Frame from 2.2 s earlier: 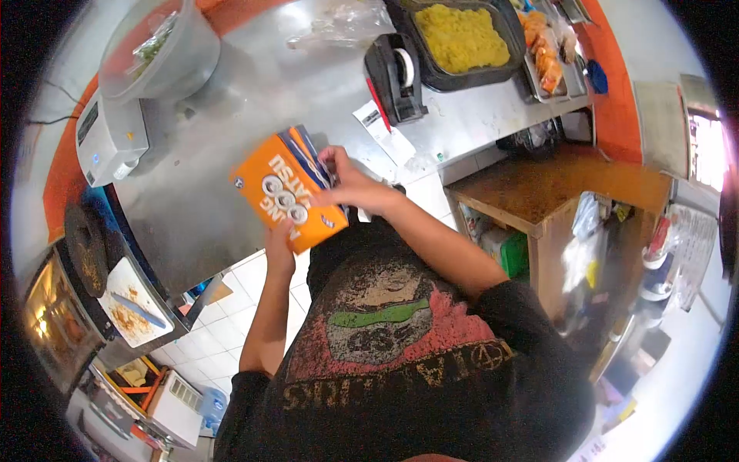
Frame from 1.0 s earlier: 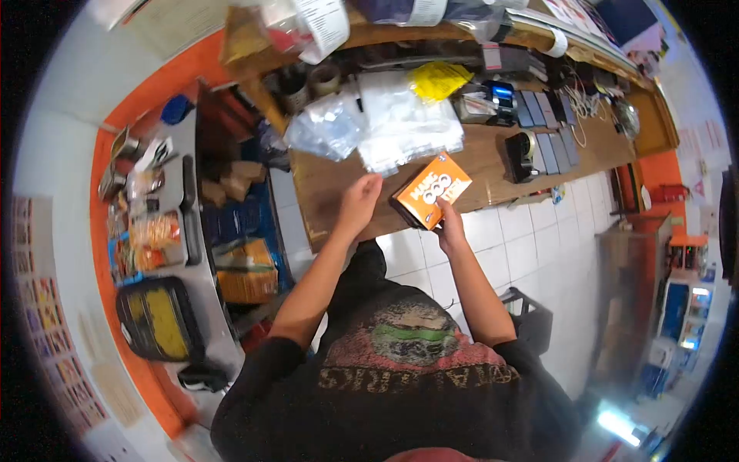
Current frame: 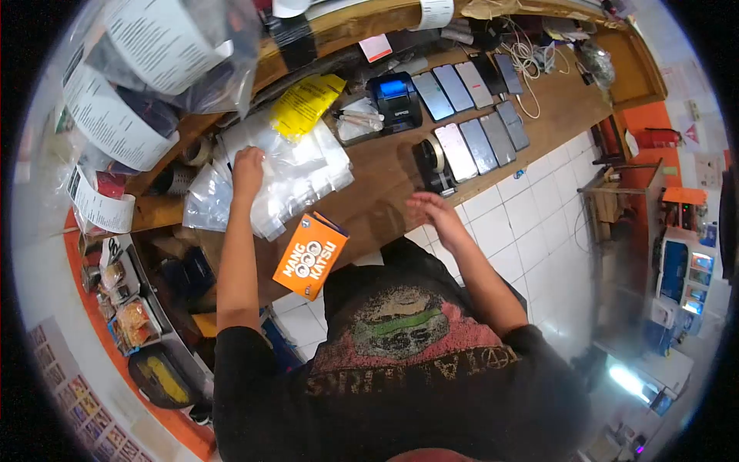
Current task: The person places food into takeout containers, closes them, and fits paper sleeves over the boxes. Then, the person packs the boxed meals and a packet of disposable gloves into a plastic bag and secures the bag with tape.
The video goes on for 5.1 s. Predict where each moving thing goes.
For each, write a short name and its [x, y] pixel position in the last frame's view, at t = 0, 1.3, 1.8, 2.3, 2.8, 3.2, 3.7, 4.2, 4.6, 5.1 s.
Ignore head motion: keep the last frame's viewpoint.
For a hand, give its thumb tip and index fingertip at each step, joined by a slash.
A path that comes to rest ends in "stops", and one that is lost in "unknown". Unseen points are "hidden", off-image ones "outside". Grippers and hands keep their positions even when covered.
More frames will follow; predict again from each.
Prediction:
large clear plastic carrier bag: [289, 173] [383, 201] [437, 189] [465, 169] [453, 186] [446, 180] [438, 198] [420, 181] [418, 188] [405, 212]
left hand: [259, 153]/[260, 155] [398, 218]/[384, 208] [397, 193]/[395, 178] [400, 174]/[399, 172] [392, 189]/[395, 190] [385, 193]/[388, 195] [374, 206]/[375, 209] [416, 214]/[407, 215] [412, 225]/[409, 209] [355, 208]/[354, 207]
right hand: [420, 203]/[414, 196] [424, 172]/[388, 181] [477, 179]/[447, 186] [534, 149]/[513, 145] [523, 149]/[510, 150] [512, 143]/[497, 146] [495, 156]/[483, 155] [424, 211]/[424, 207] [428, 211]/[423, 212] [442, 197]/[446, 192]

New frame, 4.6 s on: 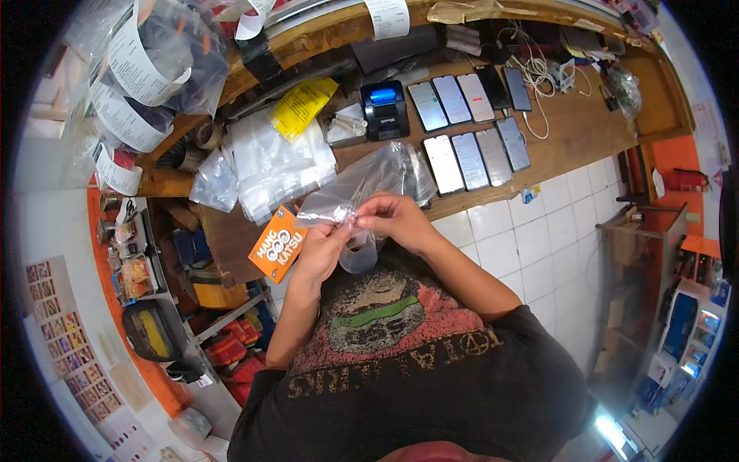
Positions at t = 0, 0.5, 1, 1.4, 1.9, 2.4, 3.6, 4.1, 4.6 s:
large clear plastic carrier bag: [365, 192] [358, 214] [356, 195] [333, 194] [323, 232] [312, 187] [328, 206] [331, 206] [342, 207]
left hand: [351, 227]/[352, 211] [313, 204]/[312, 203] [312, 196]/[303, 221] [317, 194]/[306, 210] [297, 205]/[304, 201] [271, 192]/[281, 201] [282, 202]/[321, 205] [292, 210]/[326, 206] [312, 222]/[310, 211]
right hand: [363, 215]/[362, 215] [392, 205]/[398, 200] [399, 186]/[406, 181] [383, 188]/[362, 173] [352, 234]/[358, 220] [366, 172]/[372, 165] [363, 173]/[359, 175] [361, 180]/[368, 177] [396, 180]/[398, 178]

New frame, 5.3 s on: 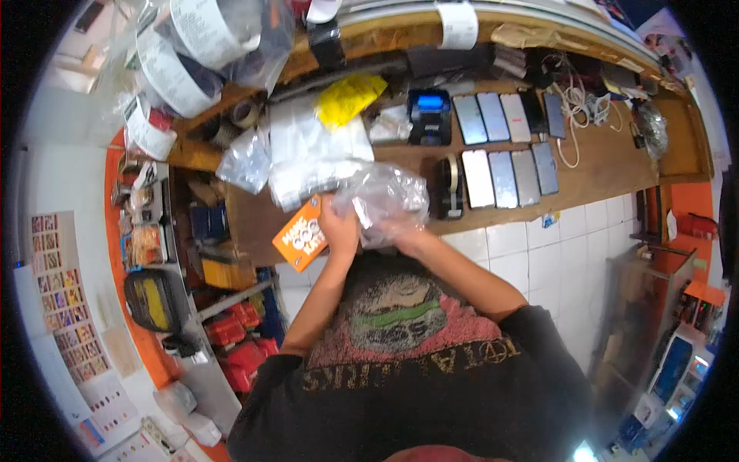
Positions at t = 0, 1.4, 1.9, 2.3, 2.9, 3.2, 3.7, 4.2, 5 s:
stack of orange Mang Katsu meal boxes: [303, 234] [303, 234] [303, 234] [303, 234] [303, 234] [314, 234] [333, 206] [300, 216] [295, 231]
large clear plastic carrier bag: [385, 202] [379, 178] [366, 189] [328, 167] [250, 277] [294, 293] [261, 256] [278, 225] [271, 234]
left hand: [352, 205]/[342, 198] [376, 201]/[371, 200] [351, 198]/[347, 178] [288, 203]/[282, 199] [213, 290]/[206, 288] [291, 272]/[289, 247] [255, 231]/[257, 208] [267, 237]/[268, 234] [260, 232]/[271, 228]
right hand: [363, 220]/[360, 216] [395, 160]/[407, 148] [381, 175]/[384, 156] [383, 152]/[383, 141] [314, 203]/[320, 189] [319, 214]/[334, 206] [365, 205]/[359, 200] [330, 204]/[323, 195] [310, 217]/[312, 215]

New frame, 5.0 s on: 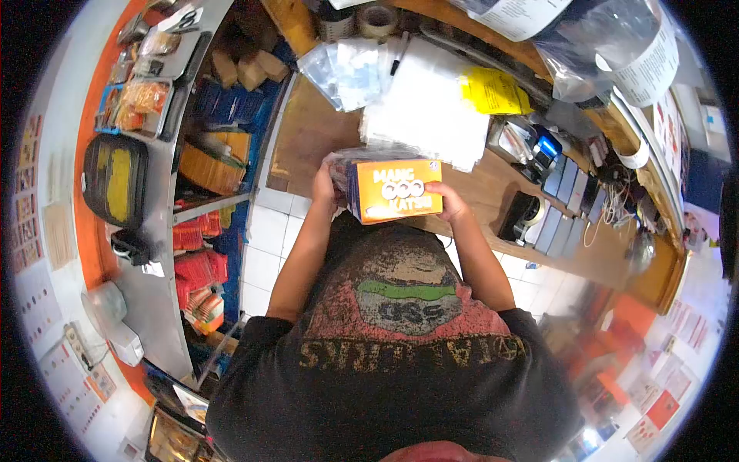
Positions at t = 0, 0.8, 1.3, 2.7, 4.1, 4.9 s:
stack of orange Mang Katsu meal boxes: [396, 189] [405, 173] [419, 178] [414, 164] [438, 190] [438, 190]
large clear plastic carrier bag: [343, 170] [357, 163] [371, 159] [413, 168] [419, 208] [421, 204]
left hand: [331, 161]/[344, 162] [353, 181]/[352, 183] [373, 179]/[375, 158] [385, 181]/[389, 167] [371, 229]/[367, 226] [391, 215]/[382, 208]
right hand: [425, 186]/[412, 179] [433, 172]/[424, 165] [445, 182]/[438, 169] [475, 161]/[473, 163] [563, 144]/[558, 138] [589, 194]/[591, 190]

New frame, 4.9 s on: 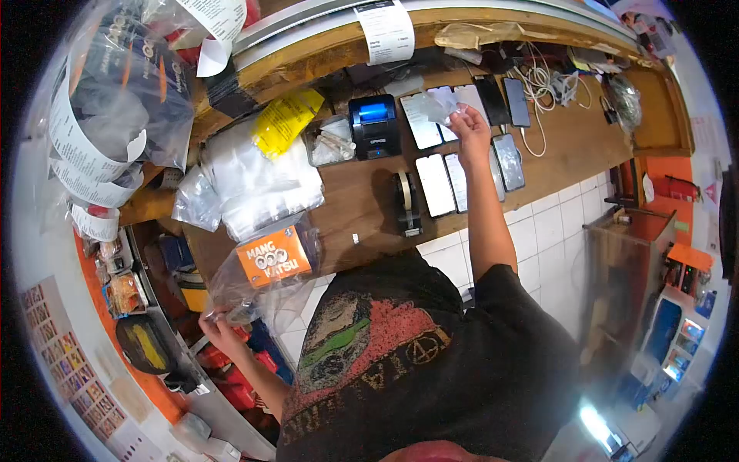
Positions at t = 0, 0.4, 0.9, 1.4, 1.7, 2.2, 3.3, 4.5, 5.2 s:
large clear plastic carrier bag: [260, 281] [239, 301] [239, 301] [239, 301] [250, 286] [233, 294] [221, 321] stops
thin clear disposable plastic glove: [436, 107] [413, 164] [370, 202] [342, 215] [335, 213] hidden hidden hidden hidden
yellow packet of disposable gloves: [285, 121] [285, 121] [285, 121] [285, 121] [285, 121] [285, 121] [286, 241] [393, 316] [386, 309]
left hand: [220, 313]/[215, 311] [307, 254]/[284, 220] [331, 206]/[333, 205] [282, 233]/[282, 225] [218, 311]/[196, 310] [218, 318]/[221, 318] [220, 263]/[216, 251] [301, 335]/[304, 328] [264, 347]/[266, 342]
right hand: [453, 115]/[457, 106] [421, 153]/[407, 150] [413, 187]/[414, 181] [360, 213]/[353, 209] [351, 219]/[339, 214] [245, 297]/[247, 290] [258, 281]/[256, 238] [352, 334]/[345, 312] [344, 346]/[342, 326]

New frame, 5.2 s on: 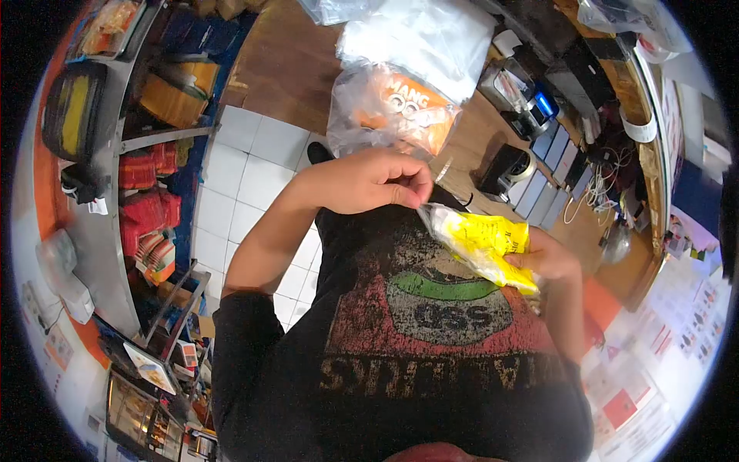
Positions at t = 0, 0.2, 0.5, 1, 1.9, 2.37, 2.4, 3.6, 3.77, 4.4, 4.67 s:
yellow packet of disposable gloves: [483, 246] [482, 245] [479, 240] [478, 221] [478, 196] [482, 167] [483, 167] [379, 46] [388, 65] [347, 68] [359, 42]
left hand: [416, 209]/[419, 203] [440, 240]/[450, 227] [431, 248]/[432, 237] [480, 272]/[495, 266] [524, 250]/[549, 211] [502, 180]/[505, 157] [507, 182]/[510, 158] [423, 31]/[407, 14] [435, 46]/[423, 30] [367, 55]/[364, 35] [405, 24]/[397, 5]
right hand: [504, 262]/[490, 239] [501, 258]/[487, 231] [500, 256]/[484, 232] [514, 258]/[496, 228] [532, 243]/[529, 234] [602, 237]/[603, 230] [600, 235]/[599, 226] [519, 135]/[524, 134] [633, 108]/[629, 105] unknown

